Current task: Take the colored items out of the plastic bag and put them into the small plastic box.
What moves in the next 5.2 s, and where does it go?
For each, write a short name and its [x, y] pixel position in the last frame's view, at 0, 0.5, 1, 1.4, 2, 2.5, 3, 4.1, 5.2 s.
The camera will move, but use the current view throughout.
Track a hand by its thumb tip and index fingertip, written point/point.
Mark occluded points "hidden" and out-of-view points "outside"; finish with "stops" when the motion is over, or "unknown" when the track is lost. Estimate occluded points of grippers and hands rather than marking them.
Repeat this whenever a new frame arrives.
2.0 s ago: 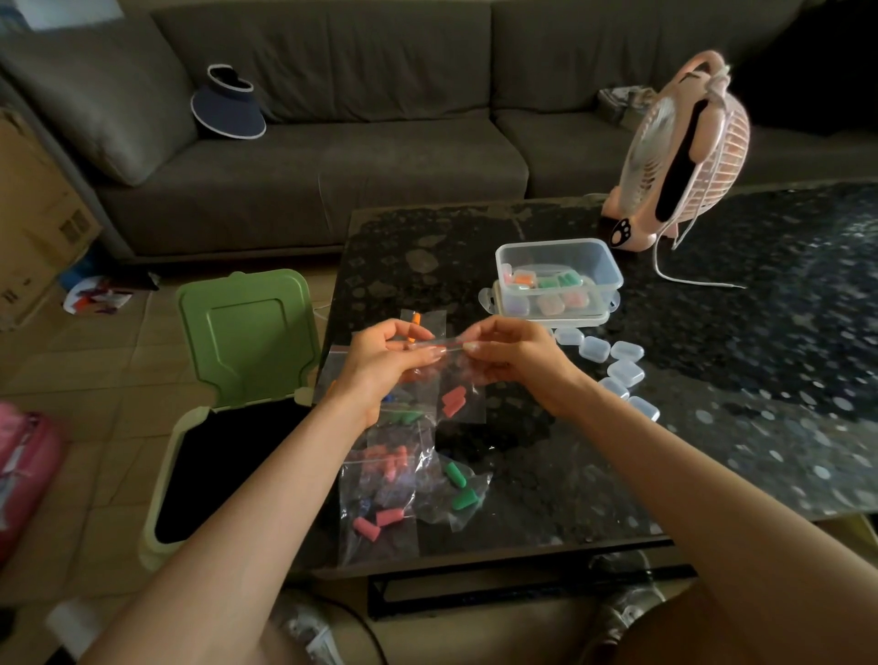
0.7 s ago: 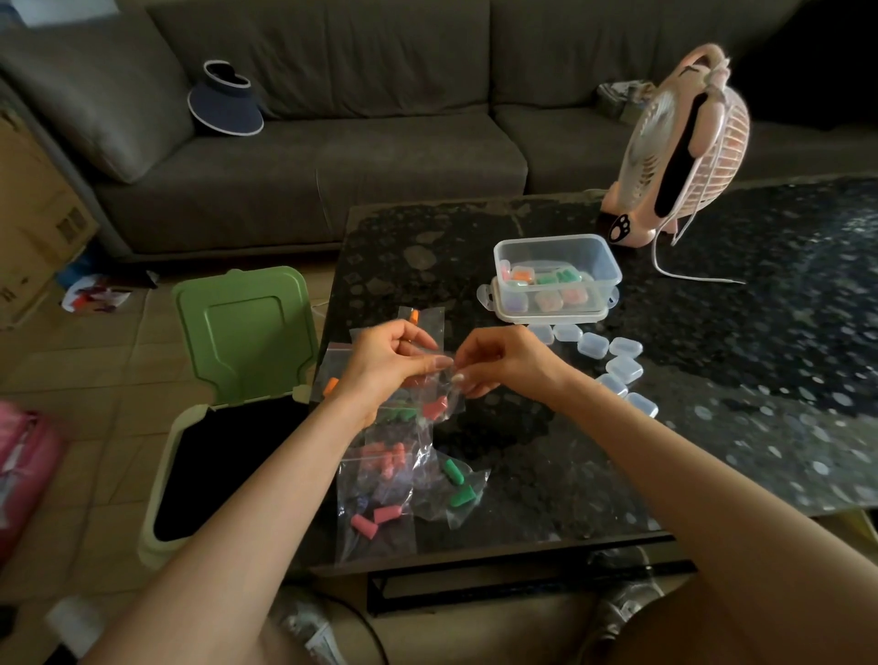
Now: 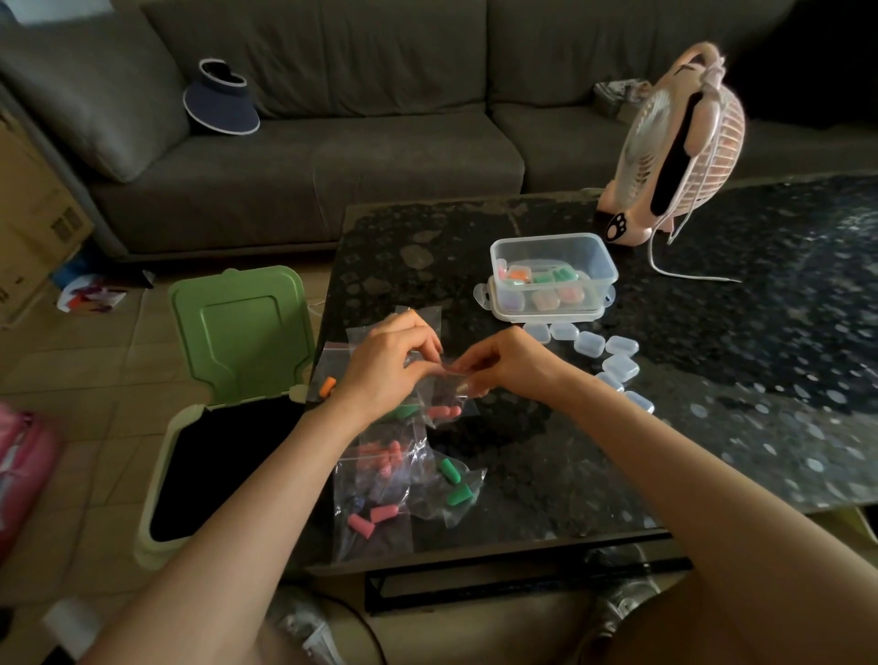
clear zip bag: [446, 398] [451, 373] [459, 382] [460, 367] [455, 362] [462, 361] [463, 376] [471, 352] [391, 385]
pink foam earplug: [438, 411] [452, 398] [463, 395] [464, 387] [463, 383] [468, 384] [477, 390] [467, 377] [500, 353]
pink foam earplug: [453, 411] [460, 402] [466, 404] [464, 395] [465, 392] [471, 392] [488, 393] [452, 384] [449, 384]
small clear plastic box: hidden hidden hidden hidden hidden hidden hidden [573, 394] [545, 389]
left hand: [444, 370]/[436, 368] [438, 346]/[429, 349] [438, 351]/[433, 359] [447, 343]/[439, 345] [442, 336]/[435, 343] [446, 335]/[441, 343] [431, 352]/[419, 361] [446, 358]/[452, 373] [377, 367]/[376, 354]
right hand: [461, 390]/[450, 374] [474, 384]/[464, 331] [499, 394]/[485, 379] [497, 390]/[486, 351] [492, 385]/[490, 361] [491, 390]/[469, 356] [504, 391]/[495, 382] [496, 339]/[501, 335] [550, 387]/[545, 378]

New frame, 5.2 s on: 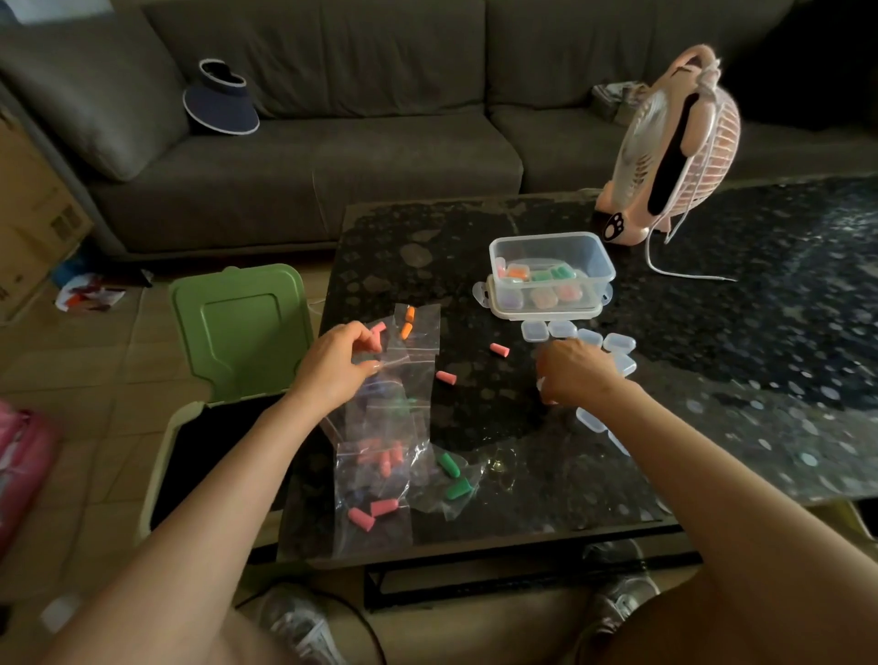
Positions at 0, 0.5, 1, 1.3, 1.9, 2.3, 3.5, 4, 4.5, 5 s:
pink foam earplug: [499, 350] hidden hidden hidden hidden hidden [484, 348] [422, 369] stops
small clear plastic box: [543, 385] [460, 344] [453, 346] [451, 345] [448, 349] [449, 350] [413, 353] [409, 360] stops
left hand: [377, 363]/[376, 350] [474, 363]/[461, 324] [480, 368]/[462, 330] [466, 365]/[455, 330] [463, 363]/[450, 339] [457, 373]/[446, 340] [412, 368]/[403, 342] [427, 377]/[412, 347] [414, 372]/[400, 345] [416, 379]/[403, 354]
right hand: [548, 383]/[544, 374] [460, 346]/[453, 325] [455, 345]/[445, 331] [454, 345]/[447, 327] [448, 347]/[436, 341] [452, 358]/[452, 343] [481, 346]/[486, 343] [422, 364]/[422, 356] [441, 375]/[449, 356] [442, 383]/[438, 358]

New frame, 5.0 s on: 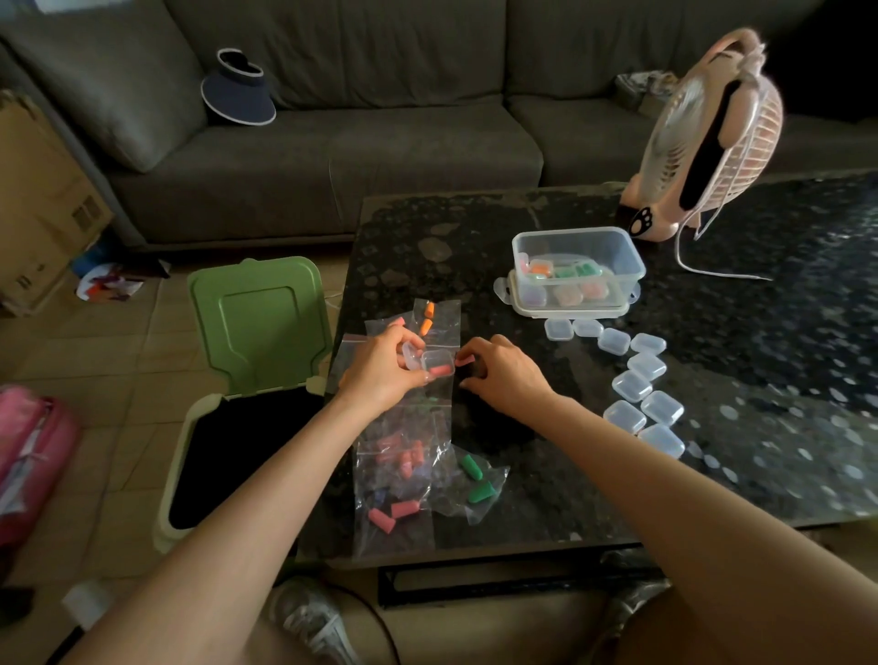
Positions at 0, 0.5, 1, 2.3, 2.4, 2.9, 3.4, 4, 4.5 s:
clear zip bag: [424, 394] [424, 394] [424, 394] [424, 394] [424, 394] [434, 361] [474, 348] [257, 372] hidden
pink foam earplug: [439, 370] [442, 370] [451, 370] [461, 355] [455, 353] [486, 335] [585, 254] hidden hidden
pink foam earplug: [465, 361] [460, 353] [454, 344] [461, 346] [455, 343] [487, 325] [588, 247] hidden hidden
small clear plastic box: [434, 362] [438, 361] [447, 361] [464, 349] [459, 347] [488, 328] [581, 269] stops
left hand: [437, 377]/[424, 351] [438, 376]/[424, 350] [456, 371]/[435, 343] [413, 393]/[354, 347] [412, 401]/[350, 353] [426, 345]/[412, 308] [448, 331]/[443, 326] [231, 377]/[229, 369] [298, 372]/[288, 367]
right hand: [463, 382]/[458, 355] [465, 366]/[471, 355] [458, 349]/[455, 325] [465, 352]/[463, 334] [462, 347]/[458, 330] [489, 329]/[490, 325] [522, 301]/[519, 289] [488, 335]/[481, 329] [485, 344]/[479, 338]

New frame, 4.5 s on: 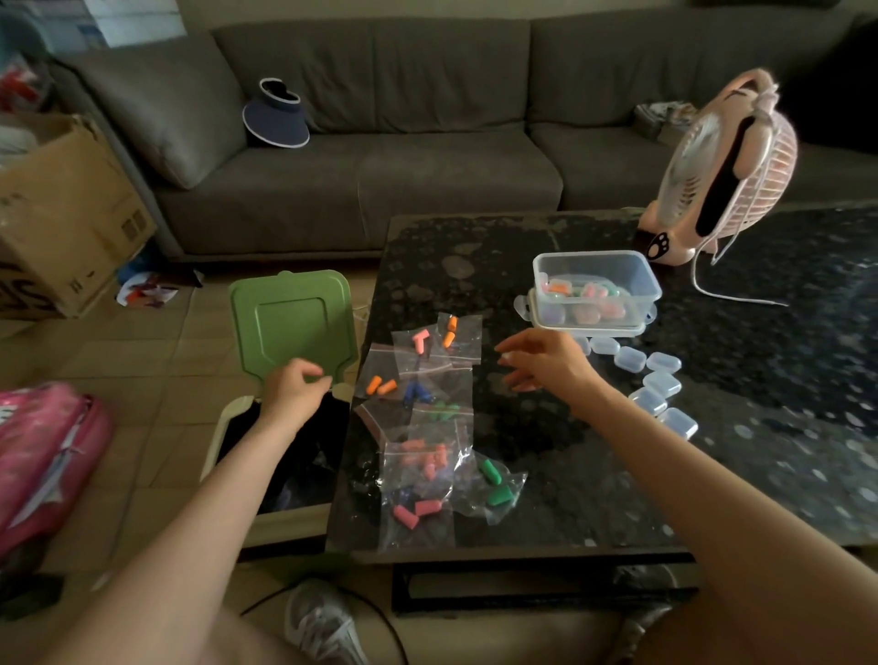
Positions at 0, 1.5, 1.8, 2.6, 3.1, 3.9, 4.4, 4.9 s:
clear zip bag: [436, 462] [484, 386] [477, 391] [482, 407] [496, 406] [495, 413] [496, 377] [504, 383]
pink foam earplug: [440, 455] [487, 403] [482, 406] [478, 428] [503, 425] [502, 438] [509, 396] [531, 379]
pink foam earplug: [429, 469] [476, 410] [470, 409] [464, 426] [489, 428] [488, 438] [497, 403] [518, 386]
left hand: [329, 377]/[319, 372] [476, 354]/[470, 341] [483, 363]/[470, 349] [510, 382]/[490, 360] [492, 375]/[485, 372] [491, 383]/[491, 378] [465, 348]/[468, 354] [470, 375]/[473, 383]
right hand: [506, 356]/[499, 351] [489, 377]/[496, 360] [492, 369]/[493, 343] [501, 394]/[497, 374] [517, 386]/[503, 378] [510, 383]/[519, 387] [522, 388]/[519, 362] [555, 384]/[531, 372]

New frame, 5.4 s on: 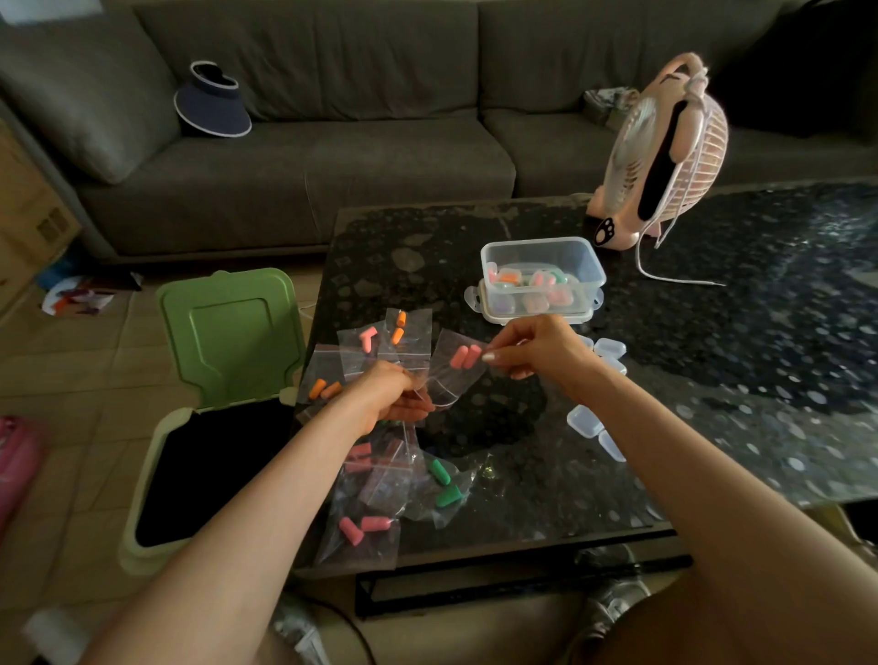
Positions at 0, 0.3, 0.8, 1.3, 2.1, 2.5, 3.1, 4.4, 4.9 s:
clear zip bag: [454, 367] [453, 365] [454, 361] [455, 353] [425, 347] stops
pink foam earplug: [472, 357] [470, 360] [438, 397] [442, 403] stops
pink foam earplug: [460, 357] [433, 401] [432, 405] [451, 451] stops
small clear plastic box: [584, 421] [584, 421] [584, 421] [584, 421] [590, 430] [485, 393] [427, 367] [427, 359] [434, 371]
left hand: [425, 378]/[428, 388] [427, 376]/[428, 388] [430, 371]/[433, 389] [428, 339]/[429, 351] [393, 352]/[384, 350] [447, 387]/[443, 361] [450, 380]/[433, 351] [438, 372]/[431, 340] [436, 377]/[436, 349]
right hand: [484, 362]/[489, 356] [480, 363]/[476, 348] [478, 351]/[473, 333] [495, 309]/[486, 323] [565, 422]/[574, 410] [464, 385]/[477, 363] [434, 370]/[432, 342] [440, 347]/[432, 364] [442, 346]/[440, 382]

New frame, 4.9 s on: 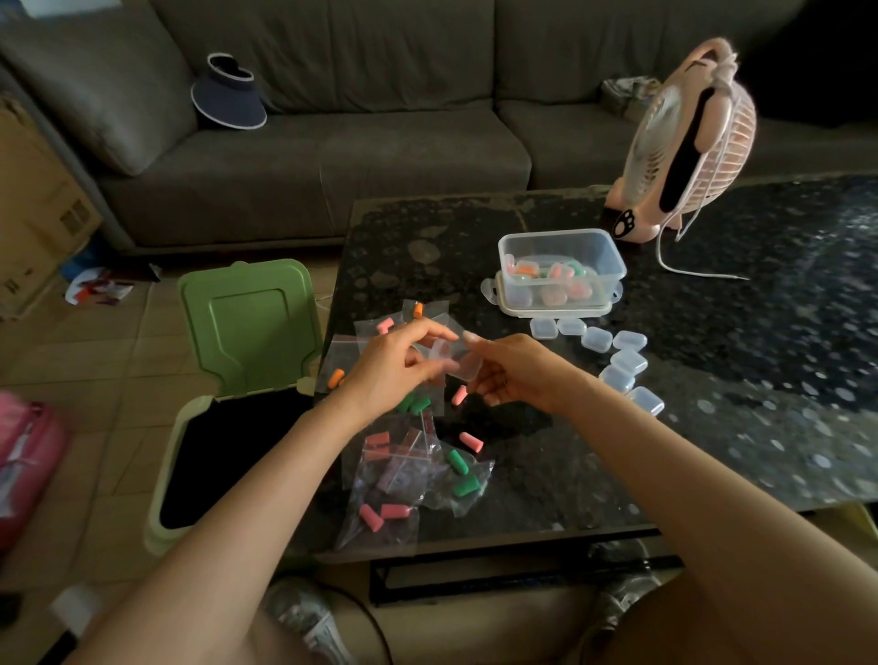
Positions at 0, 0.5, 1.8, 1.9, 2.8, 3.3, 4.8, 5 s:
pink foam earplug: [460, 395] [460, 395] [438, 365] [438, 366] [434, 385] [453, 385] [487, 361] [506, 347]
pink foam earplug: [471, 441] [471, 441] [471, 441] [471, 441] [460, 392] [454, 365] [487, 350] [506, 337]
small clear plastic box: [457, 361] [436, 371] [427, 357] [425, 358] [429, 377] [448, 375] [487, 355] [507, 342]
left hand: [456, 368]/[456, 341] [434, 389]/[429, 358] [444, 370]/[421, 340] [445, 368]/[422, 340] [443, 384]/[419, 356] [466, 392]/[440, 358] [421, 354]/[423, 352] [436, 341]/[436, 340]
right hand: [461, 337]/[459, 373] [459, 359]/[458, 378] [434, 364]/[443, 355] [435, 364]/[443, 353] [455, 419]/[460, 410] [457, 364]/[454, 356] [478, 352]/[479, 351] [502, 344]/[498, 340]

